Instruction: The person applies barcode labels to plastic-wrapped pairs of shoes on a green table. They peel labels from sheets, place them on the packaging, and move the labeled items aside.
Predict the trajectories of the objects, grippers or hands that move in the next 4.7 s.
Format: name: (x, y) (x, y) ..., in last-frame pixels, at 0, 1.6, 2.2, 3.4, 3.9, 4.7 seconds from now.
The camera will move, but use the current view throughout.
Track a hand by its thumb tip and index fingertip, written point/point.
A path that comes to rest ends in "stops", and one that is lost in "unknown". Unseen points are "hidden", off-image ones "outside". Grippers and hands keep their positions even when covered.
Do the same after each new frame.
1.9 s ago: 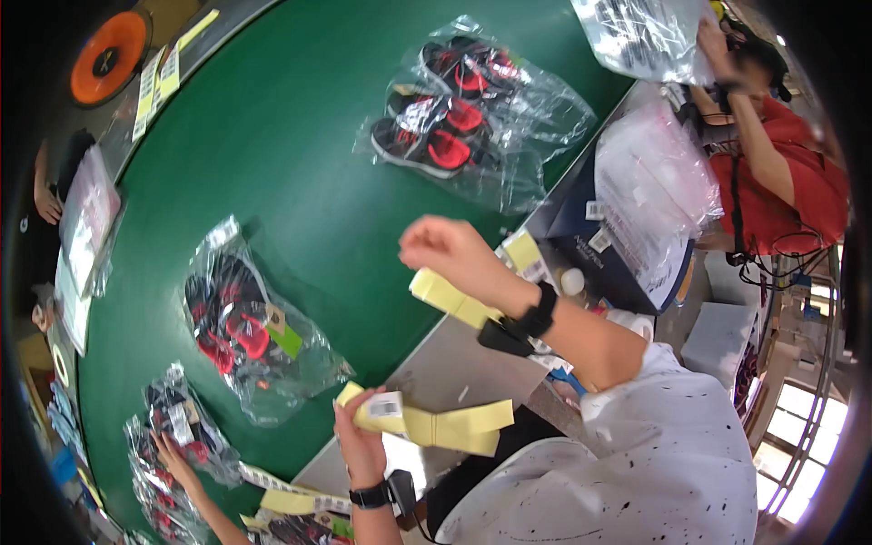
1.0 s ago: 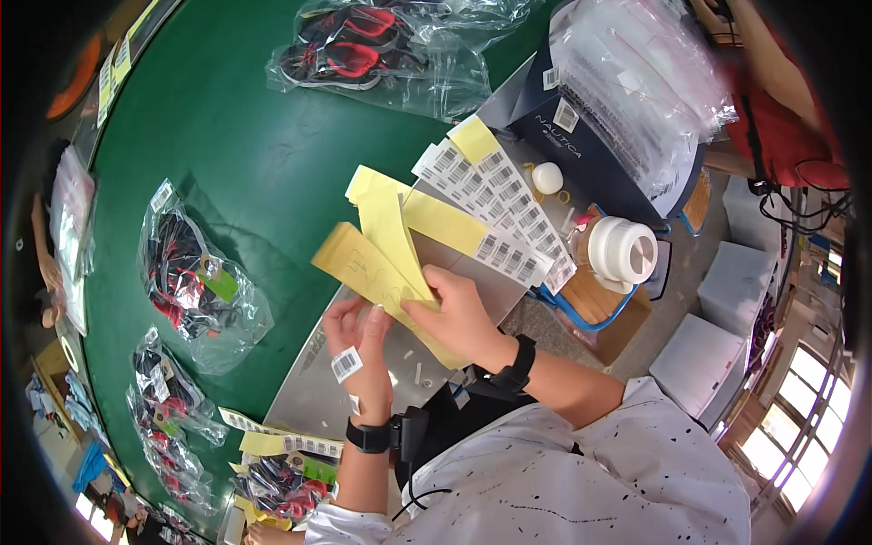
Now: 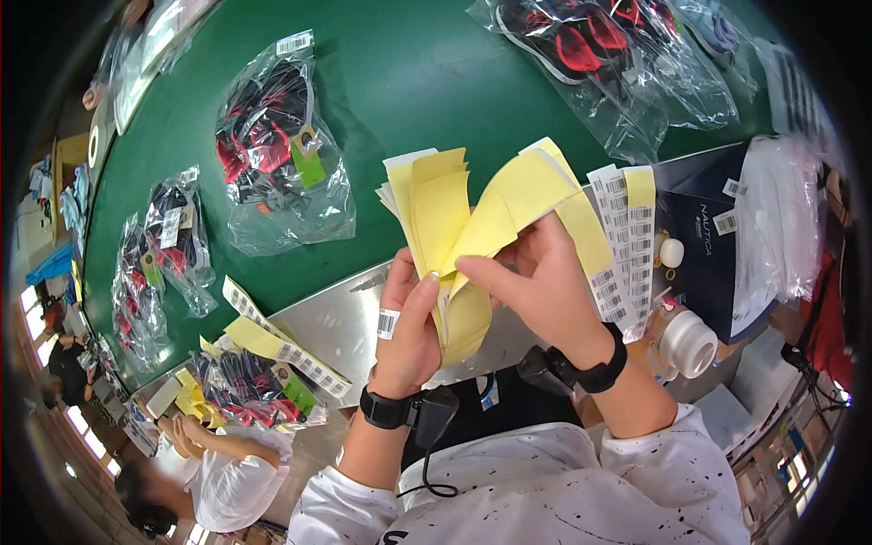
bundle of yellow label backing strips: (450, 252) (407, 239) (442, 249) (439, 240) (443, 233) (462, 250)
single barcode label: hidden (407, 231) hidden (442, 19) (436, 27) (406, 28)
left hand: (432, 274)/(436, 240) (415, 246)/(404, 200) (436, 250)/(409, 197) (443, 248)/(416, 199) (445, 247)/(420, 194) (462, 255)/(452, 221)
right hand: (466, 257)/(484, 208) (436, 220)/(426, 199) (573, 46)/outside (450, 8)/(450, 10) (446, 21)/outside (484, 239)/(476, 226)

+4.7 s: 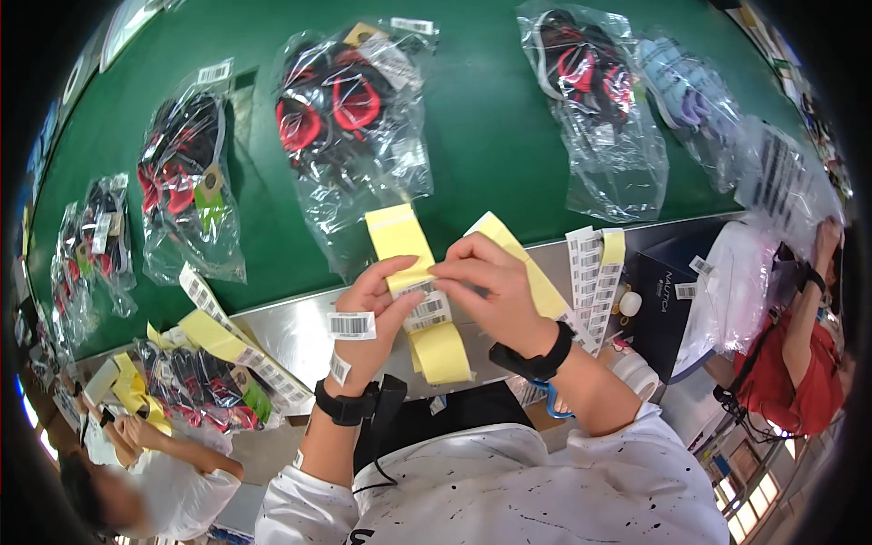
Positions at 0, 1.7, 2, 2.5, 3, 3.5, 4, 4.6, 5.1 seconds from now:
bundle of yellow label backing strips: (420, 293) (452, 285) (436, 301) (478, 336) (478, 357) (472, 308) (427, 316) (437, 313) (436, 315)
bagged black and red shoes with green tag: (595, 102) (539, 126) (554, 107) stops
barcode strip with yellow tip: (606, 283) (606, 283) (606, 283) (606, 283) (606, 283) (606, 283) (596, 272) (581, 278) (584, 277)
single barcode label: (422, 287) (584, 38) (595, 23) (595, 23) (595, 23) (595, 23) hidden hidden hidden
left hand: (418, 297)/(411, 260) (451, 287)/(444, 254) (421, 291)/(415, 261) (448, 297)/(425, 244) (470, 320)/(473, 298) (482, 323)/(478, 285) (430, 309)/(436, 284) (444, 311)/(451, 287) (442, 314)/(449, 291)
right hand: (444, 285)/(438, 272) (591, 32)/(597, 19) (595, 149)/(587, 137) (496, 365)/(473, 348) (500, 368)/(491, 355) (563, 315)/(580, 297) (582, 308)/(606, 291) (585, 307)/(594, 298) (577, 309)/(602, 283)

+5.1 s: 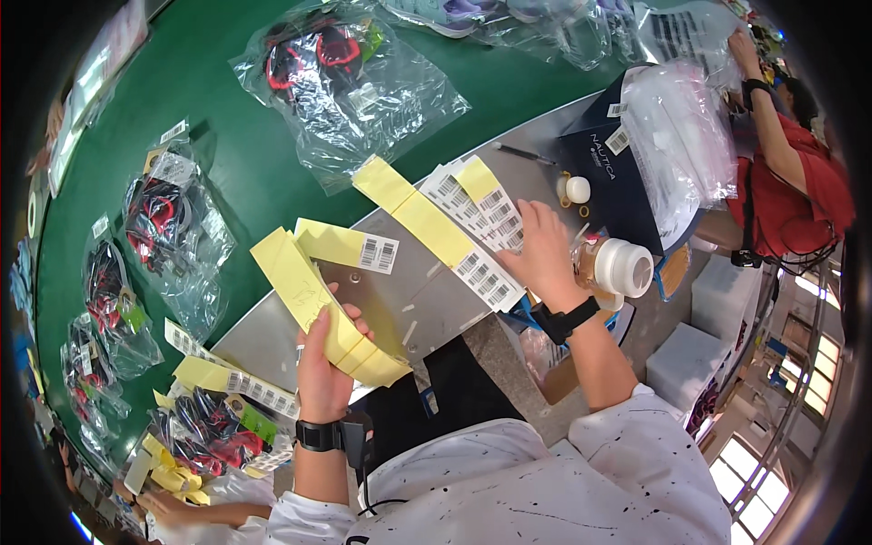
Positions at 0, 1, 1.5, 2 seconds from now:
bundle of yellow label backing strips: (324, 313) (346, 262) (483, 238) (482, 322)
barcode strip with yellow tip: (496, 207) (387, 228) (438, 208) (469, 193)
white barcode label strips: (463, 211) (393, 242) (436, 221) (455, 196)
left hand: (323, 309)/(334, 285) (350, 262)/(370, 238) (459, 285)/(448, 255) (468, 317)/(462, 290)
right hand: (509, 245)/(521, 204) (406, 254)/(402, 234) (438, 230)/(420, 214) (459, 226)/(436, 205)

